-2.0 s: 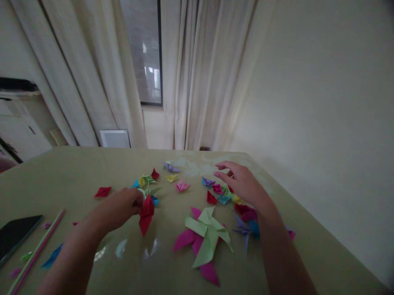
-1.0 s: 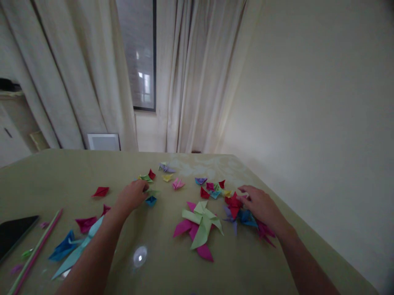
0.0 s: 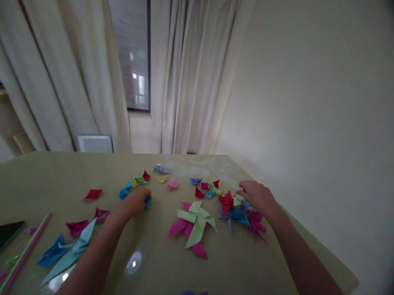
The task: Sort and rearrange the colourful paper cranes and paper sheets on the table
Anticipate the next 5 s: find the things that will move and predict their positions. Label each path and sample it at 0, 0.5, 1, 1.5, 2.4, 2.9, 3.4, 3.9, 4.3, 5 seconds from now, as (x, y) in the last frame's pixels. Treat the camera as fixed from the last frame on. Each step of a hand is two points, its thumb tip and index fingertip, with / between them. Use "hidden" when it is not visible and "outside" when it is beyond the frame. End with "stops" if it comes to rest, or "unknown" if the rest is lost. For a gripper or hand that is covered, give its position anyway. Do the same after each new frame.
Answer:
small blue paper boat: (147, 203) (172, 183) (206, 181) hidden hidden hidden hidden hidden hidden hidden
small blue paper boat: (127, 188) (127, 188) (126, 191) (186, 186) (197, 181) hidden hidden hidden hidden hidden
small blue paper boat: (122, 194) (122, 194) (122, 194) (122, 194) (149, 182) (179, 183) (204, 183) hidden hidden hidden
yellow paper boat: (134, 183) (134, 183) (134, 183) (134, 183) (134, 183) (134, 183) (155, 185) (181, 187) (189, 175) (194, 179)
light green paper boat: (140, 180) (140, 180) (140, 180) (140, 180) (140, 180) (140, 180) (140, 180) (140, 180) (148, 186) (163, 197)
left hand: (144, 204)/(151, 202) (178, 183)/(177, 179) (124, 197)/(123, 188) (188, 194)/(192, 173) (155, 186)/(158, 172) (181, 192)/(194, 173) (137, 192)/(140, 193) (186, 193)/(188, 169) (172, 187)/(175, 172) (157, 194)/(160, 197)
right hand: (238, 188)/(239, 189) (175, 187)/(172, 179) (203, 173)/(204, 168) (182, 186)/(180, 180) (197, 175)/(196, 176) (181, 184)/(181, 174) (208, 170)/(207, 168) (183, 182)/(182, 180) (195, 174)/(197, 176) (186, 185)/(185, 186)

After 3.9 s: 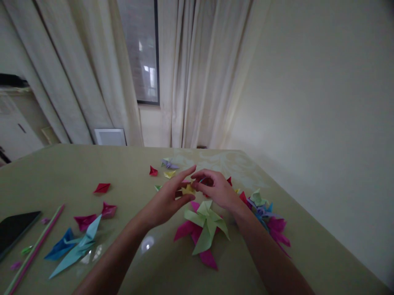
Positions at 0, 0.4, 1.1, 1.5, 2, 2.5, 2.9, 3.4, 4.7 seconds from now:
yellow paper boat: (188, 189) (197, 175) (204, 179) (207, 180) stops
light green paper boat: (158, 188) (165, 191) (171, 195) (187, 191) (204, 176) (209, 184) (212, 190) stops
pink paper crane: (181, 182) (181, 182) (181, 182) (181, 182) (181, 182) (190, 178) (216, 170) (246, 199) (246, 199)
small red paper boat: (153, 171) (153, 171) (153, 171) (153, 171) (153, 171) (153, 171) (153, 171) (153, 171) (186, 175)
left hand: (194, 196)/(196, 168) (179, 187)/(182, 170) (164, 192)/(168, 194) (183, 192)/(187, 193) (176, 178)/(180, 172) (188, 181)/(188, 181) (177, 172)/(179, 167) (171, 185)/(173, 185) (182, 180)/(181, 179)
right hand: (190, 183)/(190, 180) (205, 173)/(207, 175) (195, 185)/(194, 186) (186, 190)/(184, 191) (209, 173)/(209, 176) (196, 182)/(197, 177) (218, 172)/(217, 176) (254, 190)/(251, 189) (203, 169)/(203, 169)

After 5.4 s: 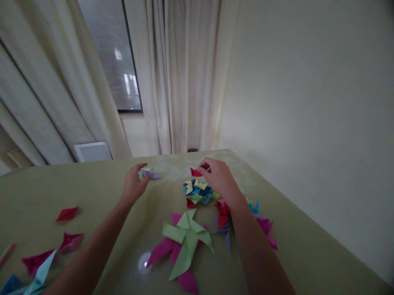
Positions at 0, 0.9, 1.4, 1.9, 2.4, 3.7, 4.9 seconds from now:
lavender paper crane: (151, 175) (133, 221) (195, 232) (260, 213) stops
small pale green paper crane: (145, 171) (145, 171) (144, 187) (143, 203) (154, 238) hidden hidden
large light blue paper crane: (33, 290) (33, 290) (33, 290) (33, 290) (33, 290) outside outside
magenta paper boat: (37, 262) (37, 262) (37, 262) (37, 262) (37, 262) (37, 262) (120, 252)
left hand: (153, 173)/(150, 166) (136, 213)/(138, 214) (150, 216)/(151, 201) (138, 217)/(143, 204) (146, 261)/(151, 244) outside/(122, 284) (118, 266)/(126, 253)
right hand: (198, 170)/(197, 172) (146, 213)/(152, 201) (205, 230)/(204, 231) (269, 216)/(265, 212) (209, 254)/(206, 237) (120, 270)/(121, 261) (162, 263)/(157, 252)

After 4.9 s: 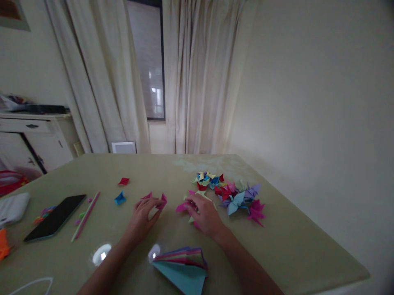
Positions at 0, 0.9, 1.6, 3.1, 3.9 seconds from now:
magenta paper boat: (159, 202) (205, 177) hidden hidden hidden
dark pink paper boat: (147, 197) (150, 201) (193, 177) hidden hidden
flat red paper boat: (124, 181) (124, 181) (124, 181) hidden (178, 195)
left hand: (160, 208)/(163, 204) (148, 204)/(151, 204) (127, 199)/(123, 192) (134, 183)/(131, 182) (168, 192)/(173, 190)
right hand: (187, 204)/(185, 200) (200, 174)/(198, 174) (195, 178)/(193, 181) (208, 171)/(206, 173) (179, 194)/(179, 193)

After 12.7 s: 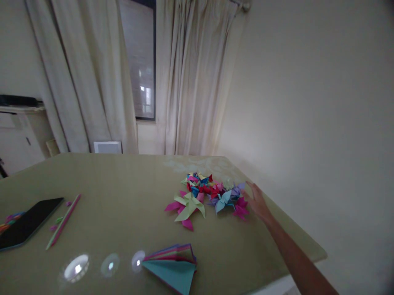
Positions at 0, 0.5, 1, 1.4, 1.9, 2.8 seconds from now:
red paper crane: (212, 192) (206, 190) (175, 191) hidden hidden hidden
pink paper crane: (219, 187) (207, 181) (170, 183) hidden hidden hidden
lavender paper crane: (238, 189) (220, 177) (180, 171) (179, 166) stops
large light blue paper crane: (223, 201) (215, 204) (198, 197) (194, 193) hidden hidden
light green paper pinwheel: (190, 205) (189, 208) (177, 204) (169, 212) (169, 212) (170, 227)
magenta paper pinwheel: (180, 211) (179, 213) (169, 219) (167, 223) (165, 229) hidden
stack of folded coloured paper sheets: (173, 266) (173, 266) (173, 266) (173, 266) (198, 227) (200, 200)
magenta paper crane: (241, 207) (223, 197) hidden hidden hidden hidden
lavender paper crane: (213, 202) (206, 205) (195, 208) hidden hidden hidden
red paper boat: hidden (188, 188) (155, 196) hidden hidden hidden
right hand: (243, 187)/(246, 181) (214, 176)/(213, 174) (176, 178)/(174, 175) (194, 180)/(194, 183) (203, 209)/(199, 212) (206, 190)/(204, 190)

